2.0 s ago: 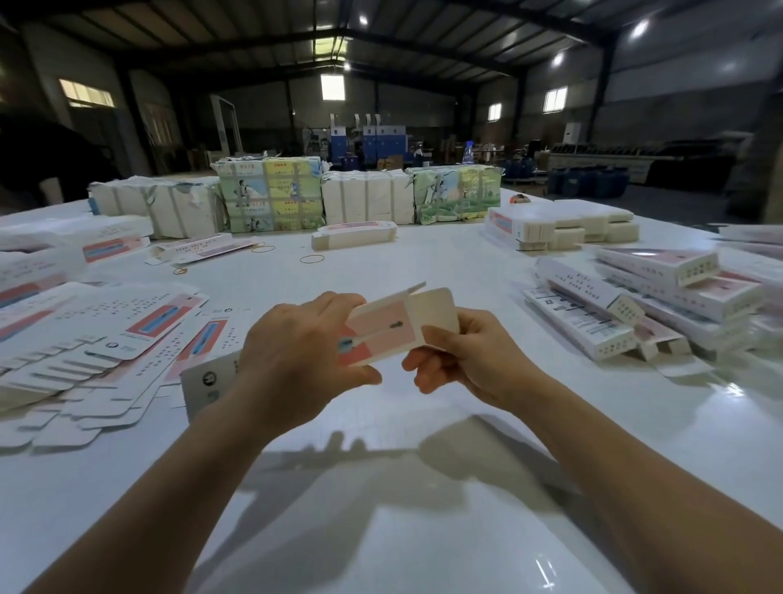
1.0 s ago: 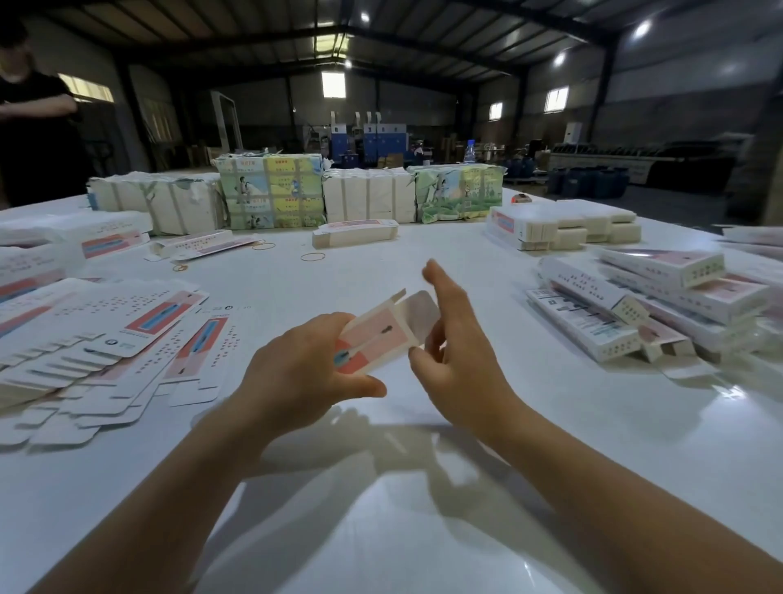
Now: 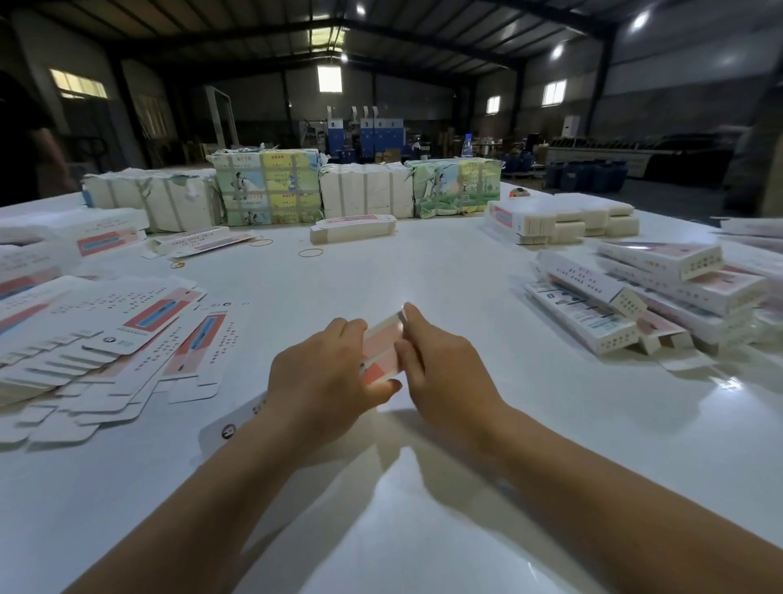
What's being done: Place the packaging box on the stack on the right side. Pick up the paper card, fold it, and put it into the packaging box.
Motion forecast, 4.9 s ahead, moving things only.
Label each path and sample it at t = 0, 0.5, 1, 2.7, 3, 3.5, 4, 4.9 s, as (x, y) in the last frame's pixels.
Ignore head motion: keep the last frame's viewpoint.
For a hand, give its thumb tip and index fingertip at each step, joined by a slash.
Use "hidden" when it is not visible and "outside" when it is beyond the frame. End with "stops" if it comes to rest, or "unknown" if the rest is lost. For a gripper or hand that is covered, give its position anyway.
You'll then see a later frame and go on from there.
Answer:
pink and white toothbrush box: (318, 382) (323, 367) (321, 365) (763, 273) outside stops
pink and white toothbrush box: (149, 314) (149, 314) (149, 314) (149, 314) (149, 314) (149, 314) (132, 313) (361, 341)
left hand: (403, 368)/(369, 328) (382, 373)/(357, 314) (369, 387)/(350, 321) (372, 390)/(369, 366) (380, 376)/(380, 370) (378, 374)/(377, 369) (144, 331)/(60, 319) (306, 338)/(302, 334)
right hand: (398, 336)/(390, 315) (413, 317)/(398, 300) (431, 328)/(402, 337) (759, 301)/(750, 286) (690, 150)/(671, 133) (421, 351)/(410, 351) (418, 356)/(408, 355) (465, 319)/(444, 319)

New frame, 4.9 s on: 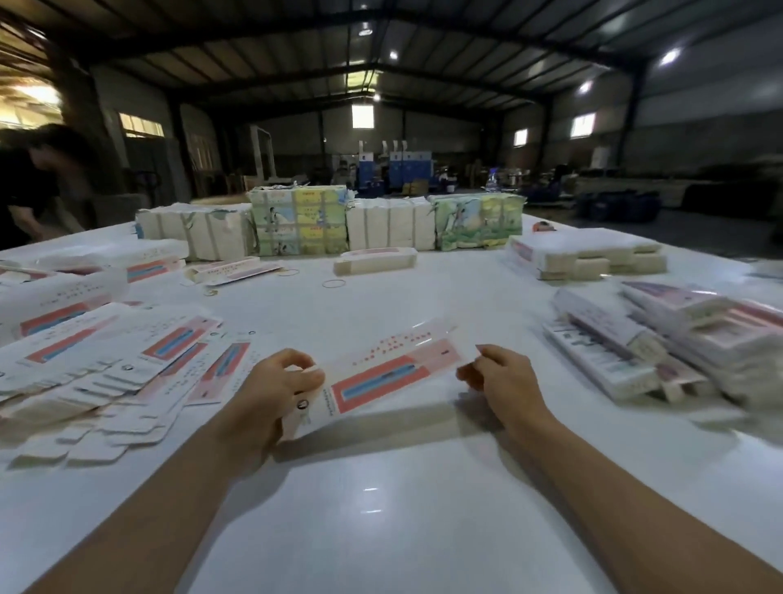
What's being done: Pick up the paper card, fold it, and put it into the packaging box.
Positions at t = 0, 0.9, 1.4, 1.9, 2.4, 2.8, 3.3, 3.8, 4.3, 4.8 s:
pink and white toothbrush box: (373, 377) (370, 385) (361, 398) (359, 374) (367, 385) (362, 394) (375, 388) (361, 403) stops
left hand: (322, 372)/(318, 367) (430, 425)/(403, 337) (415, 423)/(391, 354) (400, 390)/(368, 340) (419, 397)/(389, 353) (412, 408)/(382, 355) (426, 400)/(395, 352) (422, 402)/(390, 371) (418, 397)/(387, 346) (410, 418)/(382, 359)
right hand: (478, 358)/(456, 358) (444, 367)/(423, 353) (450, 373)/(437, 371) (483, 336)/(471, 333) (449, 351)/(449, 309) (443, 366)/(445, 313) (445, 344)/(492, 294) (435, 354)/(425, 347) (441, 353)/(433, 340) (451, 352)/(437, 347)

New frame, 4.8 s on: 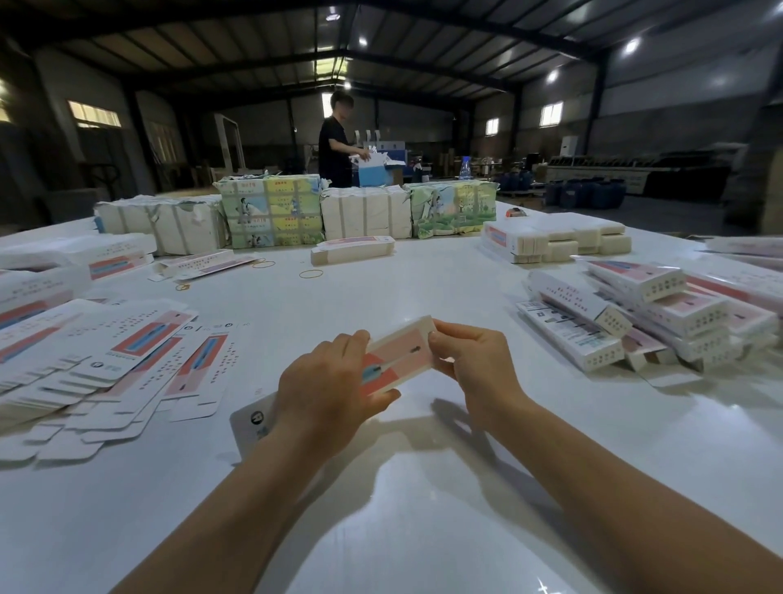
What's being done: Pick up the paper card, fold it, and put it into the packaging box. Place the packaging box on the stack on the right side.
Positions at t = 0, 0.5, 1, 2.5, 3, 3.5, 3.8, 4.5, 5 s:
pink and white toothbrush box: (343, 380) (339, 383) (334, 382) hidden (701, 292) stops
pink and white toothbrush box: (139, 337) (139, 337) (139, 337) (139, 337) (139, 337) (123, 336) (114, 336) (333, 321) (373, 377)
left hand: (392, 398)/(362, 342) (382, 416)/(354, 358) (387, 376)/(359, 329) unknown
right hand: (430, 332)/(417, 326) (425, 333)/(420, 343) (433, 335)/(424, 309) unknown

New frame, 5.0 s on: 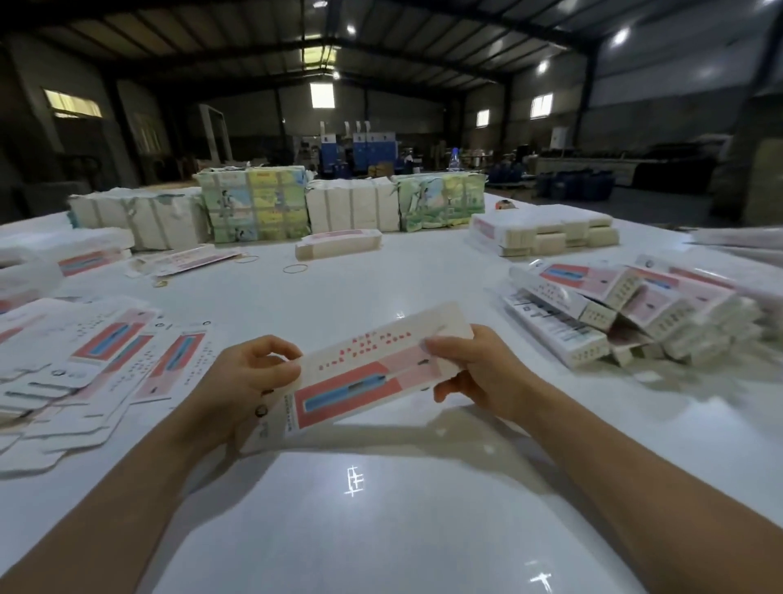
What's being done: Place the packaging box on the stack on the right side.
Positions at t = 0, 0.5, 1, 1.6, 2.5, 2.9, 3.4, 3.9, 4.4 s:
pink and white toothbrush box: (349, 382) (343, 372) (331, 374) (333, 348) (323, 371) (338, 365) (340, 366) (320, 373) (324, 367)
left hand: (298, 367)/(303, 364) (403, 396)/(363, 313) (387, 399)/(358, 334) (376, 371)/(340, 310) (364, 403)/(334, 334) (380, 399)/(345, 335) (387, 381)/(351, 314) (374, 387)/(339, 325) (369, 390)/(339, 323)
right hand: (422, 334)/(410, 344) (414, 351)/(384, 341) (422, 349)/(406, 353) (437, 326)/(424, 320) (424, 355)/(413, 288) (424, 357)/(397, 334) (413, 339)/(418, 306) (412, 329)/(404, 307) (417, 314)/(409, 306)

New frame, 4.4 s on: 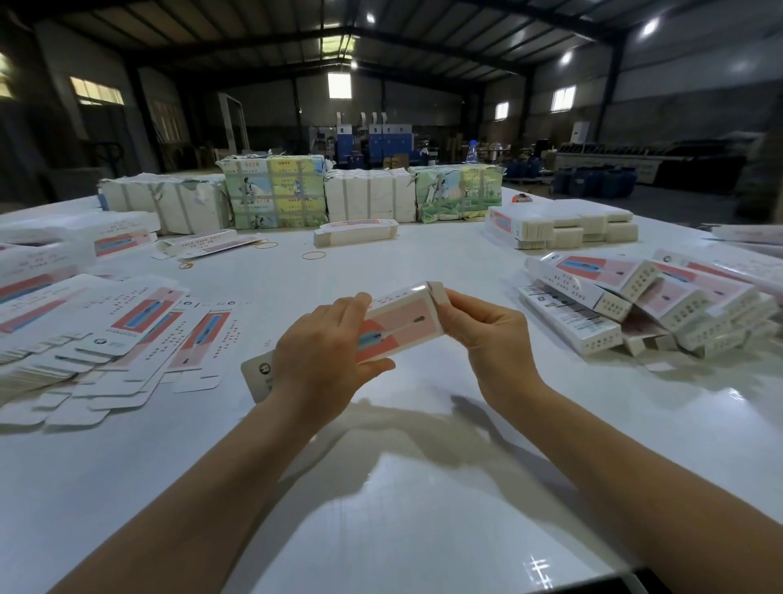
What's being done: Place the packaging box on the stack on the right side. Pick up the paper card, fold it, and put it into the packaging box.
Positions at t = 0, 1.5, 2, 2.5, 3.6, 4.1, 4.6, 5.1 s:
pink and white toothbrush box: (349, 339) (331, 368) (705, 194) (725, 267) stops
pink and white toothbrush box: (135, 314) (135, 314) hidden hidden (102, 313) (264, 281) (359, 356) (349, 350)
left hand: (387, 368)/(360, 304) (373, 388)/(369, 329) unknown
right hand: (435, 295)/(428, 288) (400, 379)/(377, 332) (737, 234)/(750, 221) (656, 197)/(649, 177) (413, 383)/(398, 374) (402, 364)/(391, 363) (427, 320)/(415, 323) (412, 324)/(400, 320)

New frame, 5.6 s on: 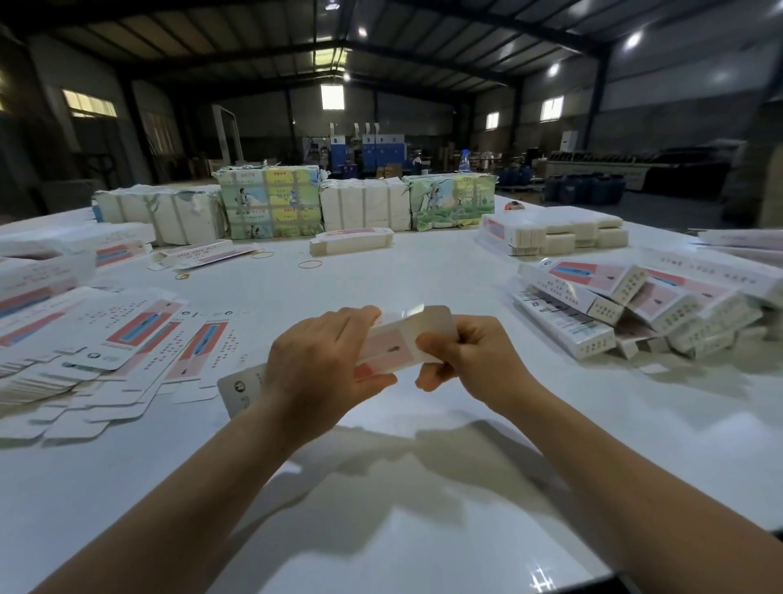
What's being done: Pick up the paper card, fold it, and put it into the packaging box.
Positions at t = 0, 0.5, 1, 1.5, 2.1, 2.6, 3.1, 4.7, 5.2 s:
pink and white toothbrush box: (343, 360) (326, 332) (335, 350) (333, 366) (339, 354) (323, 354) (328, 354) (355, 339) hidden
left hand: (384, 389)/(365, 322) (361, 347)/(337, 285) (375, 364)/(356, 295) (385, 366)/(366, 306) (373, 380)/(368, 318) (363, 378)/(351, 318) (370, 379)/(360, 317) (349, 374)/(333, 303) unknown
right hand: (419, 336)/(412, 340) (448, 314)/(429, 305) (412, 338)/(414, 282) (412, 348)/(392, 313) (407, 336)/(407, 312) (412, 316)/(396, 294) (419, 317)/(404, 290) (403, 367)/(392, 317) unknown

